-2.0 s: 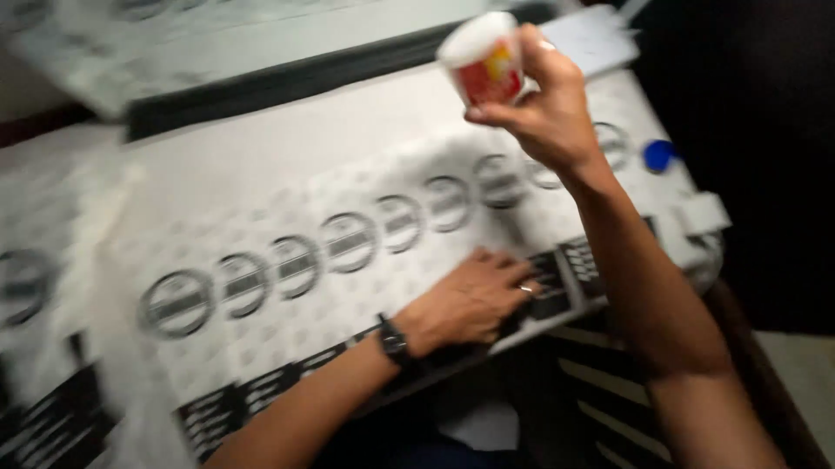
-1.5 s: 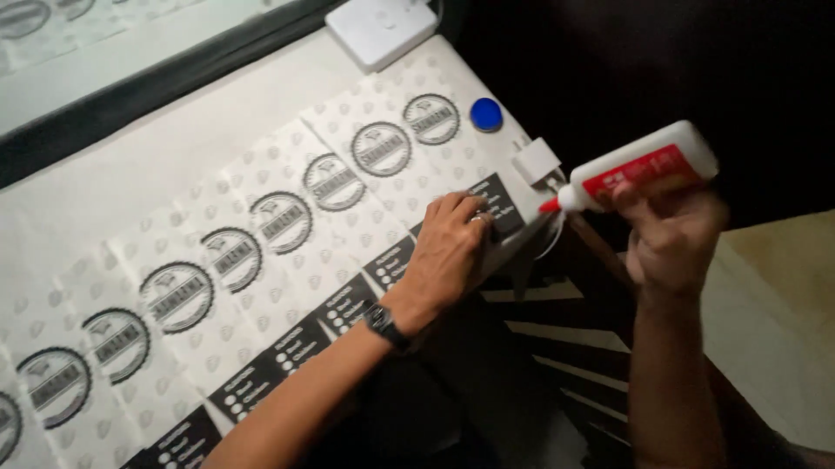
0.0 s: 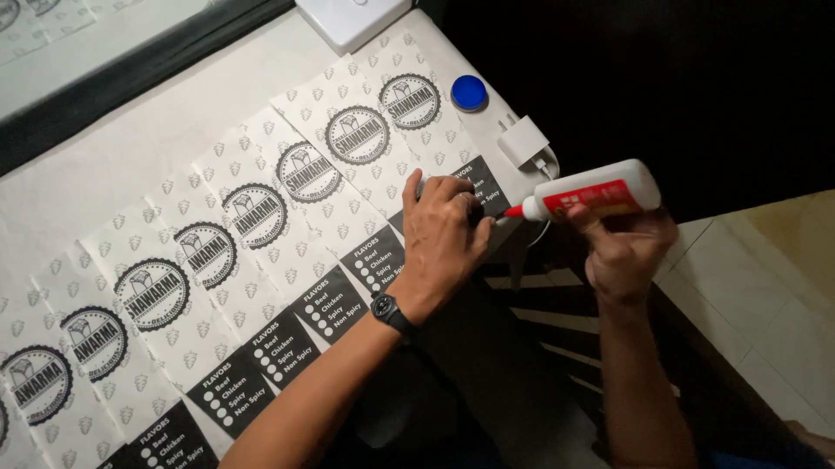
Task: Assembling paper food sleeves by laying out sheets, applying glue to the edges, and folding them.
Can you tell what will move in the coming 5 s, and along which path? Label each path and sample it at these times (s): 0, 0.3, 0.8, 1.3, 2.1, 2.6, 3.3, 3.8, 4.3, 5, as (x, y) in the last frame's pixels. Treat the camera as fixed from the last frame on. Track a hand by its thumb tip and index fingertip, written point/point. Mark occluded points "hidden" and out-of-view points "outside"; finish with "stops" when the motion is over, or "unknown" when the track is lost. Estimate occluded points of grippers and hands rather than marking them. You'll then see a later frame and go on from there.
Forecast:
white glue bottle with red label: (590, 194) (551, 207) (563, 197) (540, 214) (540, 221) (543, 211) (463, 263) (504, 246) (494, 242) (407, 296)
left hand: (490, 221)/(477, 206) (469, 211)/(476, 210) (474, 218)/(472, 208) (445, 256)/(437, 243) (444, 251)/(437, 241) (427, 242)/(439, 243) (403, 308)/(394, 279) (400, 289)/(392, 276) (381, 283)/(390, 276) (364, 346)/(352, 318)
right hand: (569, 207)/(602, 190) (527, 221)/(564, 195) (542, 226)/(586, 197) (516, 232)/(559, 210) (506, 236)/(554, 216) (522, 234)/(562, 207) (447, 283)/(473, 257) (483, 263)/(517, 254) (481, 271)/(505, 252) (412, 314)/(434, 286)

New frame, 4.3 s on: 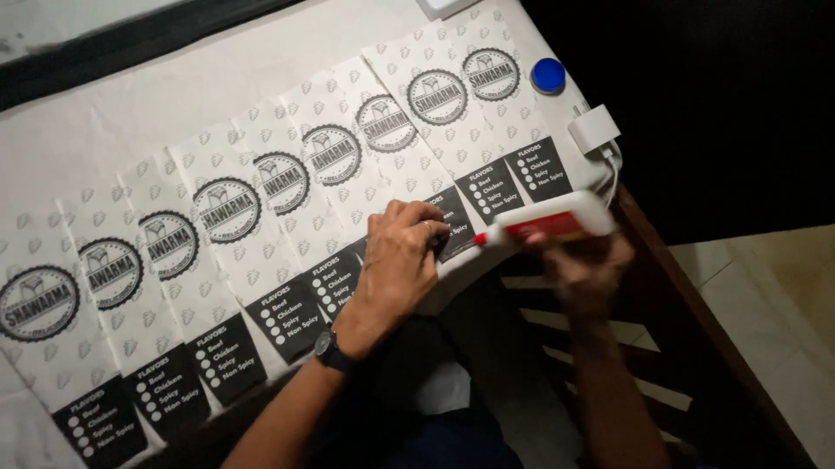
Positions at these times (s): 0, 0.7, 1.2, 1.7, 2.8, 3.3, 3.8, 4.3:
white glue bottle with red label: (548, 223) (460, 258) (498, 250) (513, 237) (447, 275) (473, 261) (359, 317) (401, 297)
left hand: (435, 243)/(444, 238) (409, 299)/(404, 270) (407, 282)/(402, 268) (378, 276)/(400, 269) (351, 312)/(347, 300) (326, 310)/(337, 301) (305, 359)/(298, 334) (313, 351)/(296, 332)
right hand: (530, 249)/(557, 234) (462, 276)/(488, 252) (455, 279)/(478, 257) (495, 259)/(519, 239) (455, 289)/(481, 261) (457, 290)/(482, 264) (362, 343)/(370, 318) (386, 313)/(419, 295)

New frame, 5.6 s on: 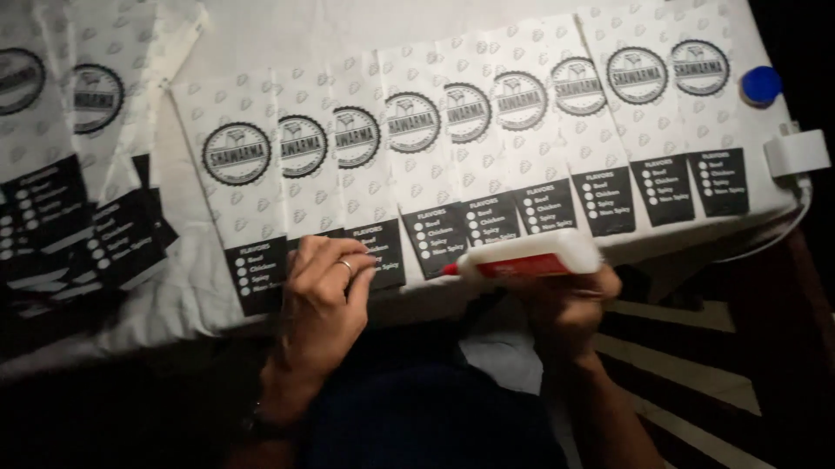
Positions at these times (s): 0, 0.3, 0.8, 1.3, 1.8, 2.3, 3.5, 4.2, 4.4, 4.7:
white glue bottle with red label: (527, 258) (446, 269) (476, 262) (429, 276) (429, 273) (368, 281) (422, 274) (396, 278) (374, 282) (375, 275)
left hand: (373, 268)/(377, 261) (376, 298)/(372, 268) (380, 290)/(372, 268) (362, 274)/(373, 268) (316, 294)/(311, 280) (321, 306)/(313, 280) (317, 289)/(308, 299) (302, 294)/(304, 290) (282, 296)/(301, 286) (271, 297)/(302, 282)
right hand: (514, 270)/(533, 267) (447, 290)/(466, 270) (467, 277)/(490, 267) (432, 294)/(447, 270) (439, 280)/(458, 257) (375, 291)/(382, 276) (417, 285)/(442, 271) (396, 297)/(417, 283) (370, 296)/(391, 280) (380, 296)/(394, 269)

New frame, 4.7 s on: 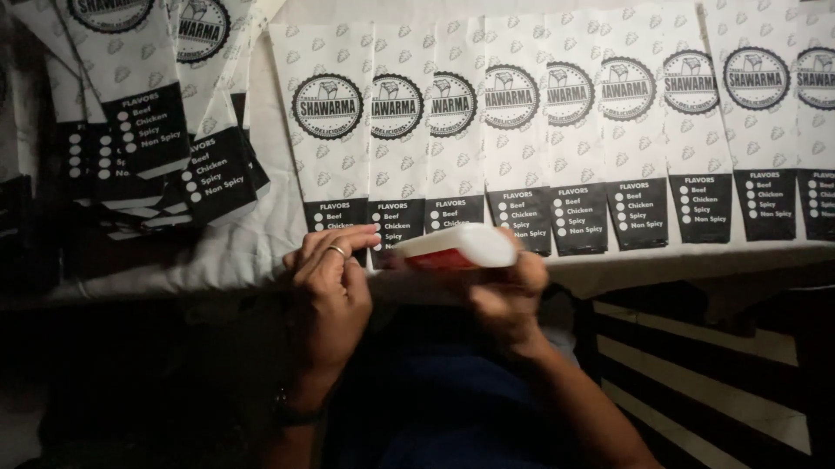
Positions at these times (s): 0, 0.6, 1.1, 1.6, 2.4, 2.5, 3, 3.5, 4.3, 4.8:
white glue bottle with red label: (450, 251) (425, 247) (377, 252) (364, 253) (391, 258) (433, 256) (705, 141) outside outside outside
left hand: (350, 257)/(383, 247) (335, 258)/(330, 249) (328, 278)/(329, 252) (336, 272)/(327, 253) (306, 259)/(332, 249) (304, 254)/(334, 248) (343, 252)/(365, 241) (575, 332)/(597, 317) (508, 331)/(513, 306) (762, 296)/(766, 292)
right hand: (453, 273)/(470, 248) (421, 268)/(442, 250) (383, 274)/(398, 243) (375, 273)/(386, 241) (393, 280)/(412, 244) (437, 277)/(444, 244) (711, 134)/(728, 115) outside (540, 349)/(549, 358) outside

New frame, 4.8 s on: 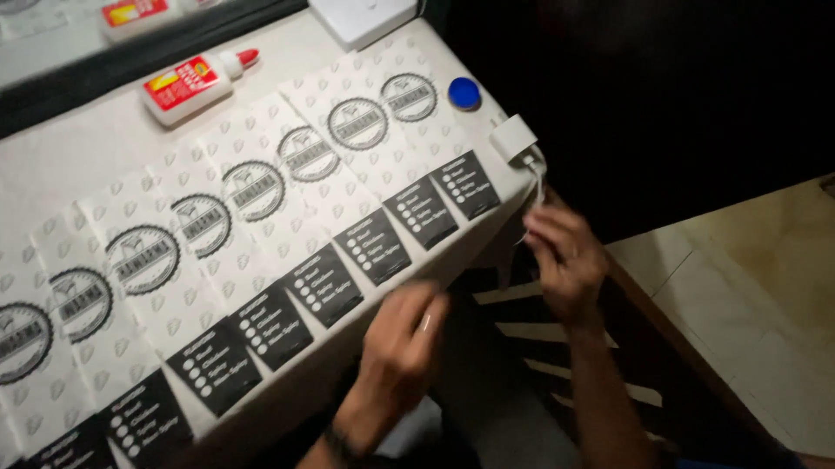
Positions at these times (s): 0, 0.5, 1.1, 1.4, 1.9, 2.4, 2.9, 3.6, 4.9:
left hand: (434, 311)/(441, 301) (483, 224)/(468, 203) (471, 215)/(464, 225) (467, 218)/(456, 218) (478, 209)/(459, 197) (466, 220)/(462, 204) (441, 251)/(429, 231) (442, 254)/(431, 252) (429, 246)/(416, 232)
right hand: (523, 236)/(522, 225) (492, 212)/(485, 196) (490, 199)/(492, 198) (482, 196)/(497, 183) (484, 185)/(493, 177) (484, 189)/(494, 176) (451, 241)/(442, 223) (463, 257)/(453, 237) (444, 218)/(453, 218)

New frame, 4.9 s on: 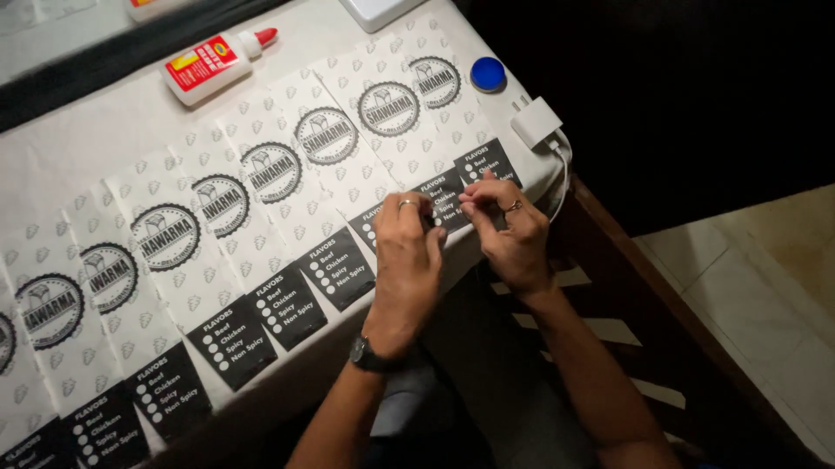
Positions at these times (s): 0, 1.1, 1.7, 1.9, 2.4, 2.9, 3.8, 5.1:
left hand: (445, 229)/(433, 214) (409, 271)/(397, 255) (402, 261)/(395, 271) (400, 259)/(388, 267) (406, 256)/(388, 247) (398, 266)/(396, 250) (353, 312)/(344, 296) (363, 293)/(337, 281)
right hand: (461, 201)/(470, 201) (427, 259)/(415, 251) (420, 245)/(427, 246) (414, 242)/(427, 245) (413, 234)/(413, 229) (405, 240)/(415, 224) (393, 298)/(374, 285) (360, 271)/(357, 266)

